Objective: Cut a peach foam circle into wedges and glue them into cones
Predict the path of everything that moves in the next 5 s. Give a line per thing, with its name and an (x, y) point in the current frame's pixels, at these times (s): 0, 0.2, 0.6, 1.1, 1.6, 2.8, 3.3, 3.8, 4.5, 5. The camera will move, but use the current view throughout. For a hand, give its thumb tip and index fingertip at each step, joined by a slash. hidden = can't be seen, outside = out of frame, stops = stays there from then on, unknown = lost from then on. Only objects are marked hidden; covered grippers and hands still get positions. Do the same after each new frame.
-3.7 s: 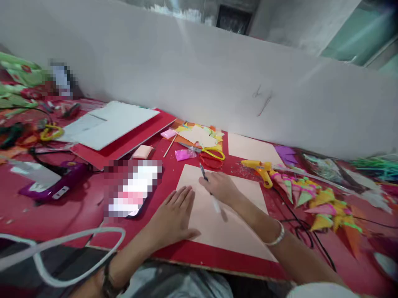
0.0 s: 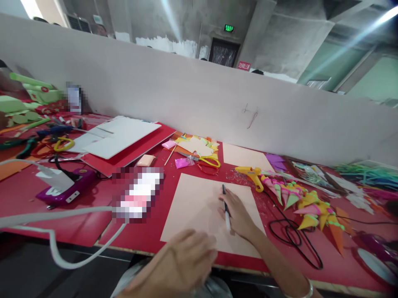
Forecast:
black and white pen: (226, 208) (226, 208) (226, 204) (216, 186) (210, 182) (211, 182) (210, 183) (208, 186) stops
right hand: (221, 209)/(219, 201) (221, 208)/(219, 200) (221, 205)/(219, 197) (213, 182)/(208, 183) (199, 177)/(196, 178) (201, 177)/(201, 182) (199, 179)/(199, 184) (196, 185)/(199, 190) (197, 184)/(197, 190) (196, 189)/(197, 196)

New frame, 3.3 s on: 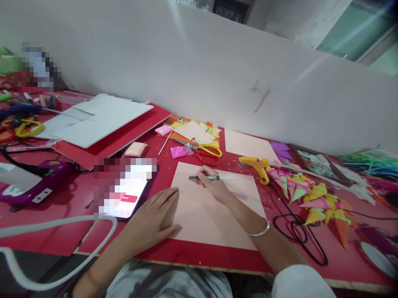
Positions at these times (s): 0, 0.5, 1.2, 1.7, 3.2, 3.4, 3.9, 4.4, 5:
black and white pen: (211, 177) (209, 181) (209, 181) (209, 184) (209, 184) (211, 181) (210, 182) (221, 187) (228, 208)
left hand: (177, 222)/(180, 192) (166, 209)/(179, 192) (167, 209)/(179, 193) (168, 210)/(179, 194) (168, 210)/(180, 192) (169, 210)/(180, 192) (158, 193)/(160, 173) (174, 227)/(179, 197) (173, 223)/(179, 197)
right hand: (198, 173)/(199, 178) (195, 180)/(198, 185) (195, 179)/(196, 185) (195, 185)/(196, 192) (194, 184)/(194, 194) (195, 181)/(195, 192) (196, 182)/(197, 195) (206, 183)/(201, 182) (219, 210)/(217, 197)

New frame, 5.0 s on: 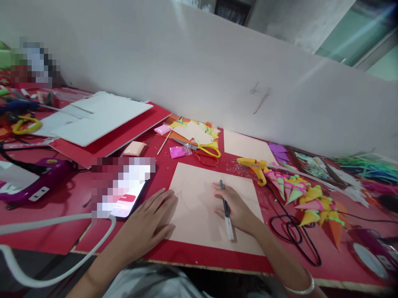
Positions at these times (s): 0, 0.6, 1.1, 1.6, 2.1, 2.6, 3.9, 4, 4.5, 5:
black and white pen: (226, 209) (227, 208) (226, 208) (225, 209) (226, 209) (228, 178) (212, 181) (212, 183) (211, 189) (208, 195)
right hand: (217, 211)/(215, 198) (218, 210)/(215, 197) (218, 210)/(216, 198) (217, 208)/(214, 197) (218, 206)/(216, 193) (220, 167)/(209, 168) (203, 175)/(198, 187) (202, 177)/(196, 184) (200, 185)/(193, 185) (198, 190)/(195, 196)

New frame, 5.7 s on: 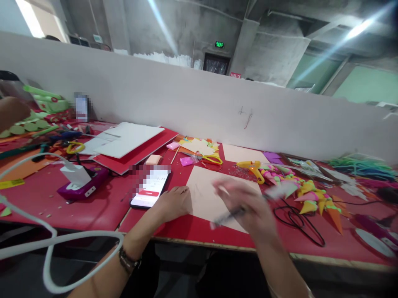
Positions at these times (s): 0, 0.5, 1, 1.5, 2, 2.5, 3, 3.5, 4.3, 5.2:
black and white pen: (250, 206) (257, 193) (262, 182) (214, 180) (214, 182) (213, 183) (215, 182) (214, 182) (215, 194) (213, 190)
left hand: (188, 207)/(191, 191) (187, 208)/(191, 191) (190, 214)/(190, 199) (193, 227)/(188, 193) stops

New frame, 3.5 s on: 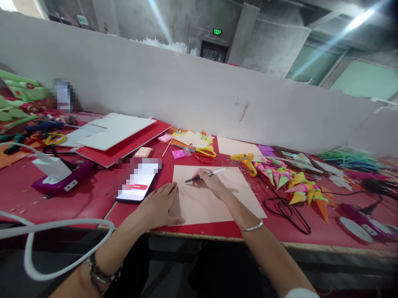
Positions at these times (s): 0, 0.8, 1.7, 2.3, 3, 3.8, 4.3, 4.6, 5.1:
black and white pen: (205, 175) (205, 187) (204, 183) (208, 186) (220, 166) (239, 211) (230, 179) (205, 173) (204, 175)
large peach foam sheet: (211, 193) (211, 193) (211, 193) (211, 193) (211, 193) (213, 193) (214, 202) stops
right hand: (198, 171)/(193, 179) (197, 184)/(198, 198) (196, 179)/(192, 189) (199, 185)/(198, 195) (214, 162)/(207, 161) (234, 208)/(236, 204) (222, 174)/(213, 176) (197, 168)/(194, 171) (196, 170)/(195, 176)

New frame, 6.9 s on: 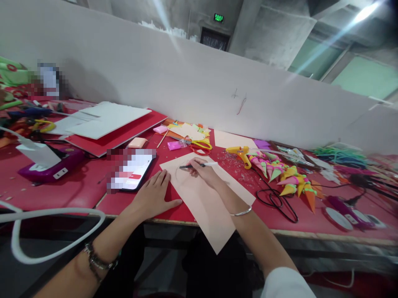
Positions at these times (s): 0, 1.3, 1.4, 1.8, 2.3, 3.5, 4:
black and white pen: (198, 166) (200, 173) (198, 171) (199, 173) (201, 174) (236, 179) (217, 213)
large peach foam sheet: (206, 192) (206, 192) (206, 192) (206, 192) (206, 192) (206, 192) (203, 205)
right hand: (192, 161)/(188, 166) (192, 166)/(193, 179) (192, 164)/(191, 176) (192, 168)/(193, 180) (192, 170)/(194, 183) (222, 174)/(218, 174) (210, 215)/(210, 204)

